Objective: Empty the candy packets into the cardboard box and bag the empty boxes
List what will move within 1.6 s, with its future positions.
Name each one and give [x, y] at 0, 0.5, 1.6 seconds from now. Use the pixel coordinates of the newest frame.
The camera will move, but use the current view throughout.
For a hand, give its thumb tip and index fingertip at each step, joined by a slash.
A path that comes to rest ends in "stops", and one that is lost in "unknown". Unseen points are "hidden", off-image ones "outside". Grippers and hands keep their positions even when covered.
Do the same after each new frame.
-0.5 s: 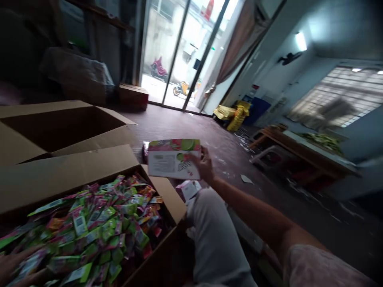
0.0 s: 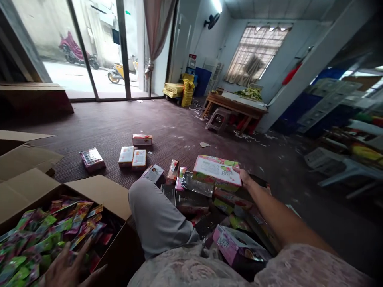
green and pink candy box: [162, 193] [218, 215] hidden

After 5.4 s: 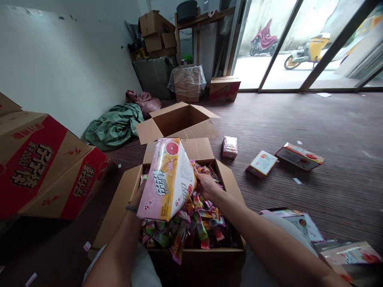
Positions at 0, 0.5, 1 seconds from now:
pink and yellow grapefruit candy box: [168, 179] [151, 184] [134, 163]
right hand: [191, 170]/[189, 174] [181, 173]/[181, 182] [166, 163]/[167, 165]

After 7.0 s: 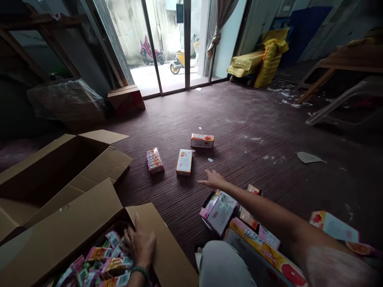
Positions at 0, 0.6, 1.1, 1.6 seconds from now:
pink and yellow grapefruit candy box: [185, 162] [185, 160] [186, 182] [132, 199]
right hand: [199, 182]/[205, 171] [177, 169]/[189, 162] [185, 197]/[191, 183] [156, 215]/[155, 212]

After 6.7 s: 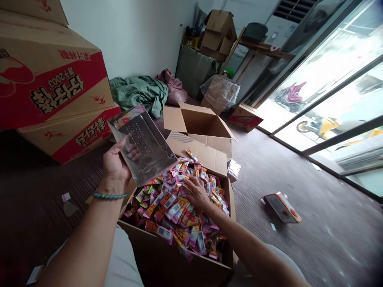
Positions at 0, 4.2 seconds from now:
left hand: [126, 141]/[130, 136] [209, 254]/[214, 228]
right hand: [182, 195]/[183, 180] outside

